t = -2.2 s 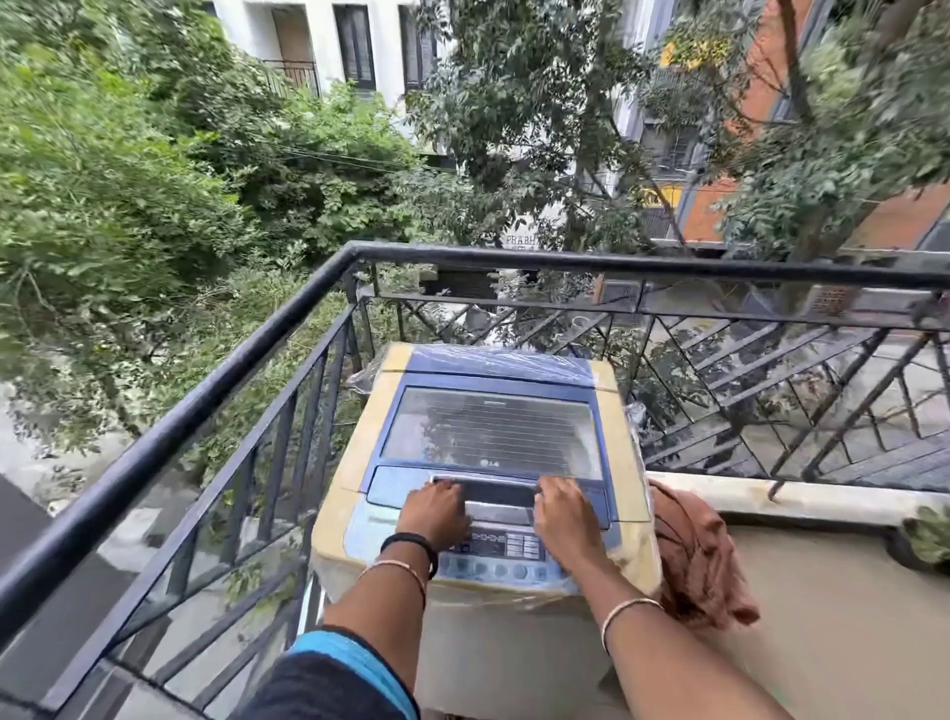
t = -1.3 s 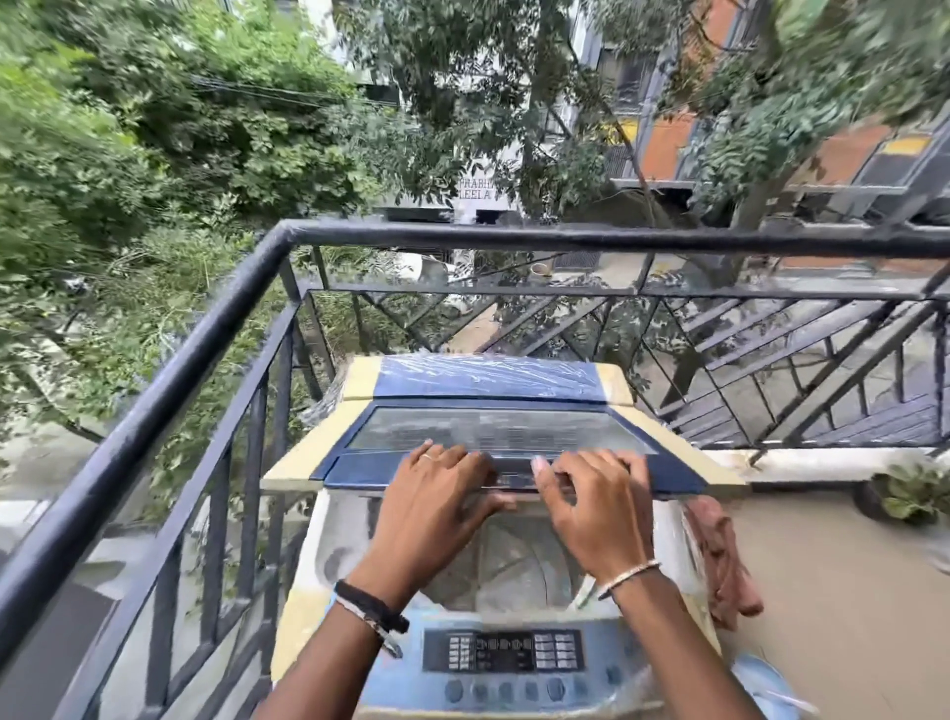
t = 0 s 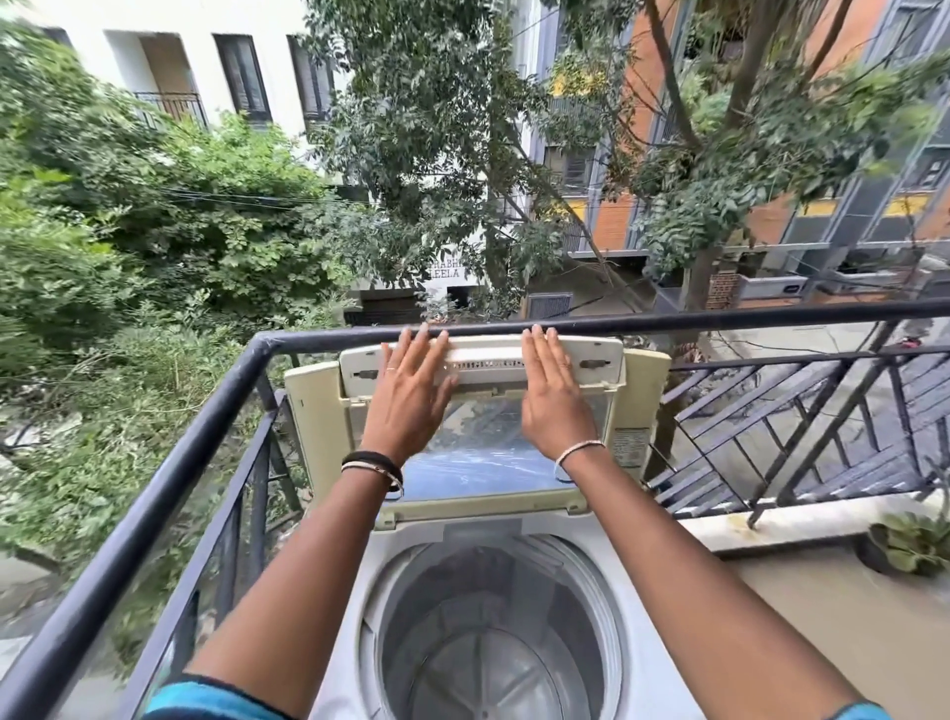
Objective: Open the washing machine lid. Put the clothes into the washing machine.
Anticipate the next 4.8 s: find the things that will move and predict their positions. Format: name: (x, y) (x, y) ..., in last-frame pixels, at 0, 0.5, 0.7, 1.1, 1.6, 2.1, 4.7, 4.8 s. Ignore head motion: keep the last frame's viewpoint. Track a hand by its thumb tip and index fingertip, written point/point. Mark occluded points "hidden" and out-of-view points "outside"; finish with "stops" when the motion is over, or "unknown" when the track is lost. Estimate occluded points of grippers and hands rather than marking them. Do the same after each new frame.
rust-brown cloth: (740, 673) (740, 673) (740, 673) (740, 673) (740, 673) (716, 594) hidden hidden
left hand: (456, 376)/(444, 333) (469, 452)/(443, 382) (495, 470)/(462, 401) (681, 555)/(654, 508) (804, 611)/(782, 582) (717, 600)/(701, 584) unknown
right hand: (542, 390)/(535, 331) (572, 429)/(571, 363) (608, 460)/(604, 395) (785, 565)/(766, 503) (901, 660)/(877, 622) (776, 615)/(766, 604) unknown

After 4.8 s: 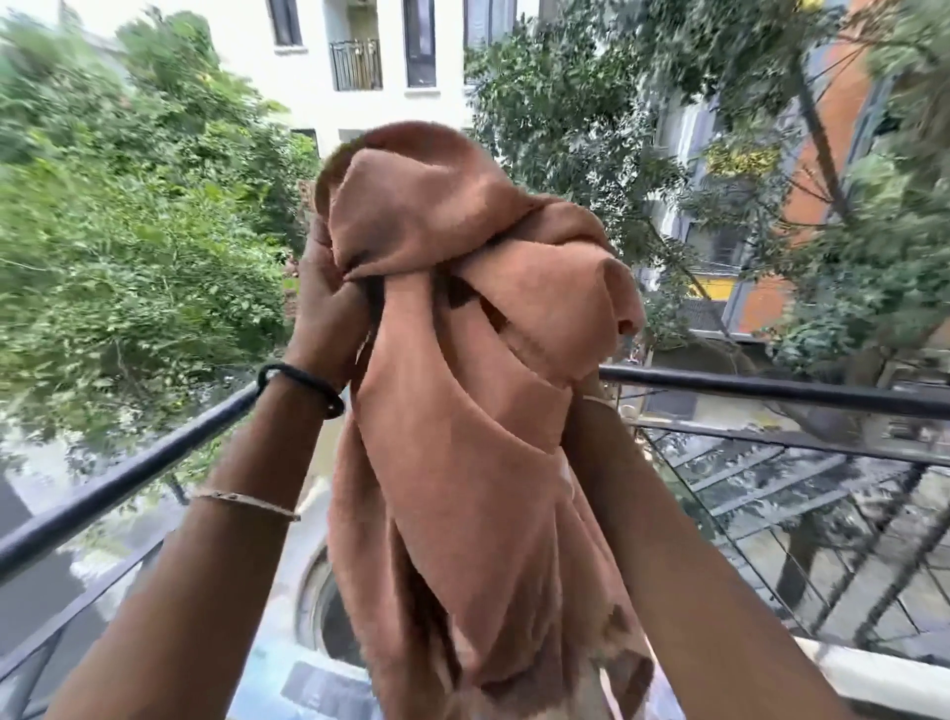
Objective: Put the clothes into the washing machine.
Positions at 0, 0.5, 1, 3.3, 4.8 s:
rust-brown cloth: hidden hidden (488, 620) (381, 502) (391, 655)

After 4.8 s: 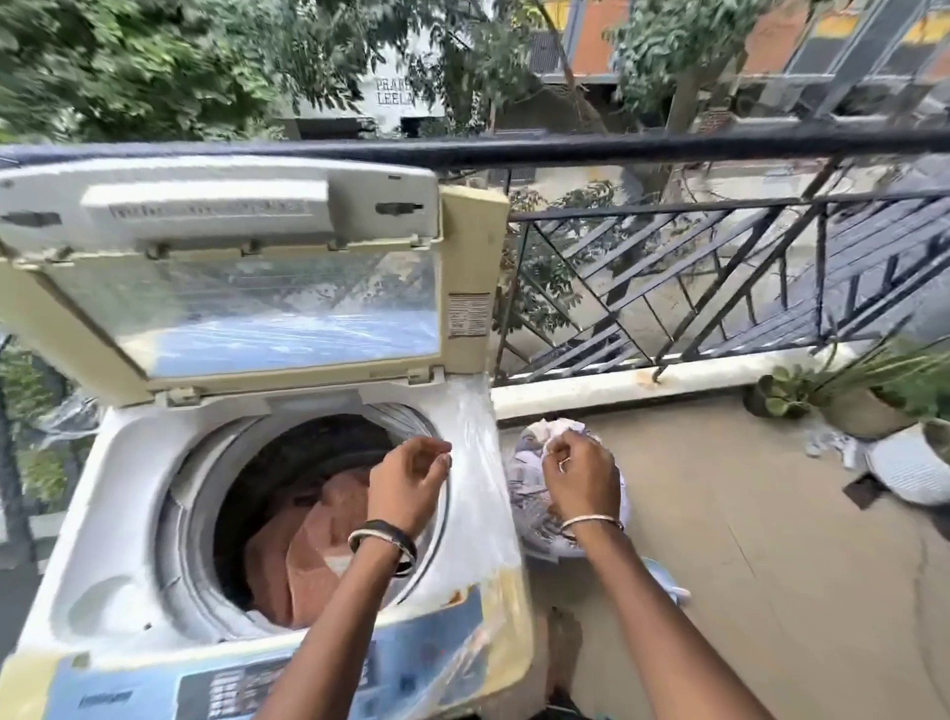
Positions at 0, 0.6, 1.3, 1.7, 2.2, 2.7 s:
white and beige patterned sheet: (537, 482) (537, 482) (582, 448) (578, 440) (607, 412) (659, 392)
left hand: (445, 459)/(450, 455) (599, 426)/(603, 425) (547, 459)/(546, 459) (550, 482)/(537, 463) (585, 462)/(578, 459) (591, 384)/(590, 382)
right hand: (555, 457)/(553, 455) (668, 450)/(668, 450) (555, 473)/(554, 464) (568, 465)/(568, 458) (596, 452)/(601, 453) (667, 413)/(667, 400)

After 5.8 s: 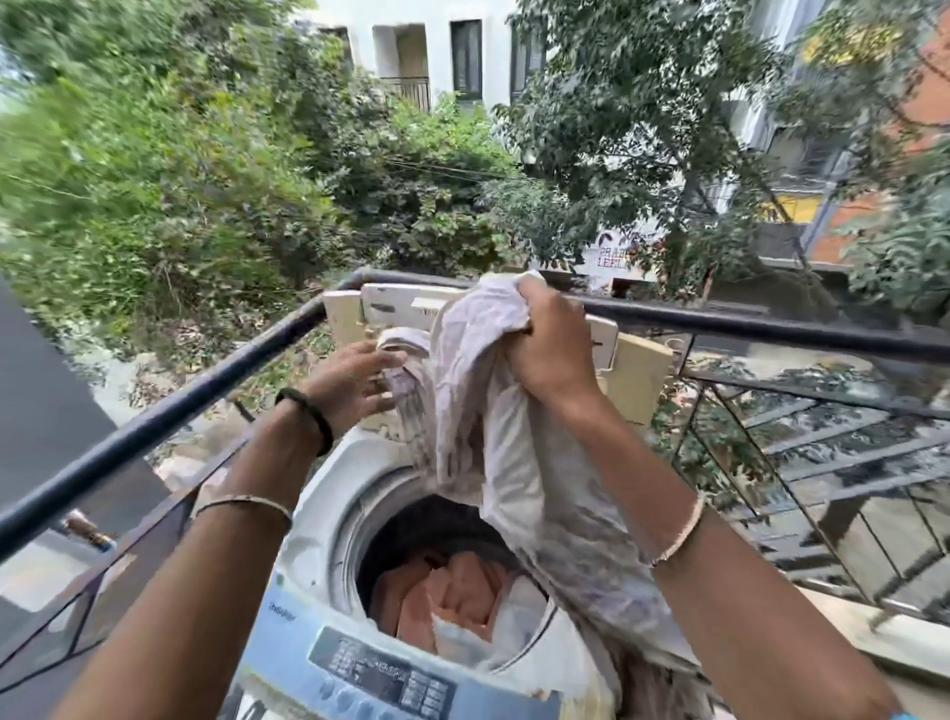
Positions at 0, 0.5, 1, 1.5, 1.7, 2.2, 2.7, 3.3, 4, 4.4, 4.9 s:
white and beige patterned sheet: (520, 445) (540, 553) (547, 589) (551, 607) (549, 605) (584, 556) (505, 449) (523, 560) (527, 579) (530, 585) (515, 476)
left hand: (411, 364)/(416, 355) (399, 490)/(407, 485) (582, 533)/(570, 516) (640, 606)/(609, 522) (628, 576)/(617, 548) (592, 499)/(581, 490) (418, 396)/(425, 389) (405, 475)/(412, 467) (609, 630)/(611, 529) (605, 580)/(603, 544) (453, 467)/(462, 449)
right hand: (494, 303)/(496, 303) (435, 479)/(453, 450) (688, 607)/(691, 588) (666, 641)/(689, 597) (656, 587)/(666, 555) (675, 549)/(683, 560) (513, 405)/(529, 402) (445, 555)/(452, 552) (631, 653)/(683, 630) (665, 644)/(665, 633) (548, 445)/(561, 441)

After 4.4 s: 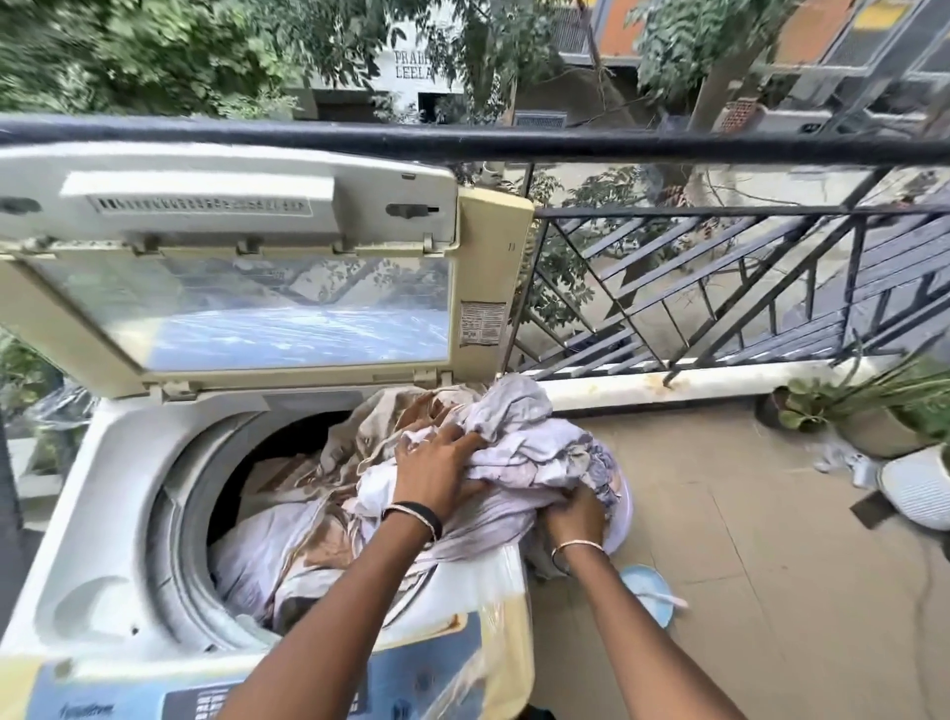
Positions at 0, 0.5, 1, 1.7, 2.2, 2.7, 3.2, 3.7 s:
white and beige patterned sheet: (416, 490) (369, 407) (166, 406) (345, 536) stops
purple, peach and orange checked sheet: (589, 487) (589, 487) (589, 487) (589, 487) (589, 487) (589, 487) (589, 487) (572, 467)
left hand: (494, 481)/(483, 441) (268, 452)/(272, 420) outside (366, 479)/(364, 476) (560, 460)/(562, 464) (593, 450)/(590, 452) (549, 451)/(538, 449) (533, 452)/(529, 449)
right hand: (554, 504)/(551, 490) (398, 385)/(415, 376) (2, 369)/(25, 343) (429, 479)/(429, 471) (652, 498)/(645, 489) (670, 496)/(662, 488) (594, 489)/(593, 487) (566, 479)/(570, 482)

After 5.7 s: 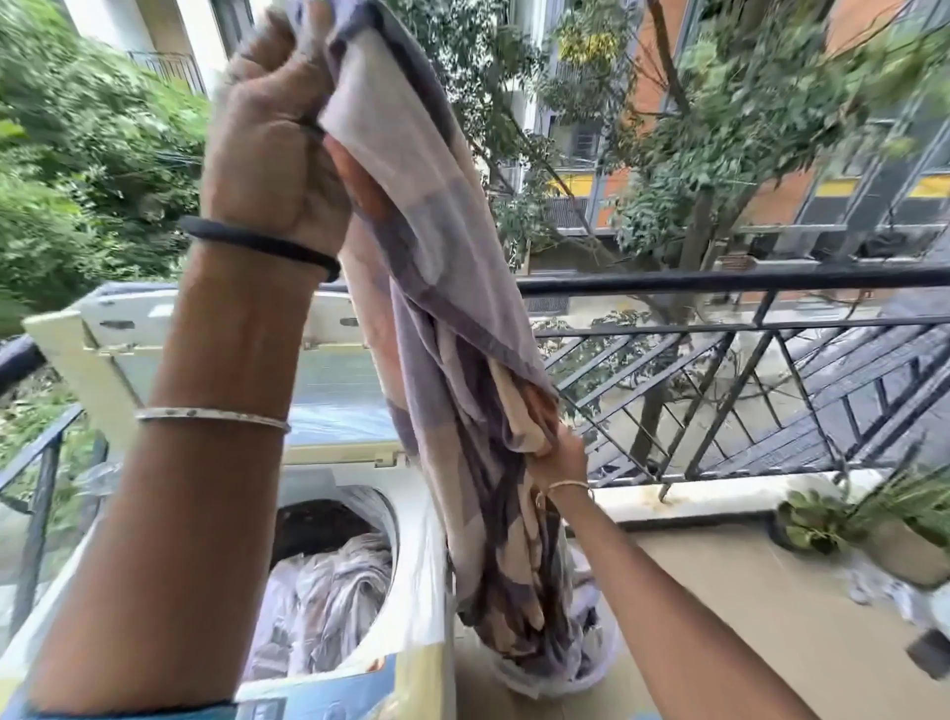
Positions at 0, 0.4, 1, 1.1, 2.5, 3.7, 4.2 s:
purple, peach and orange checked sheet: hidden hidden (119, 484) (187, 508) (361, 556) (278, 530) (281, 553)

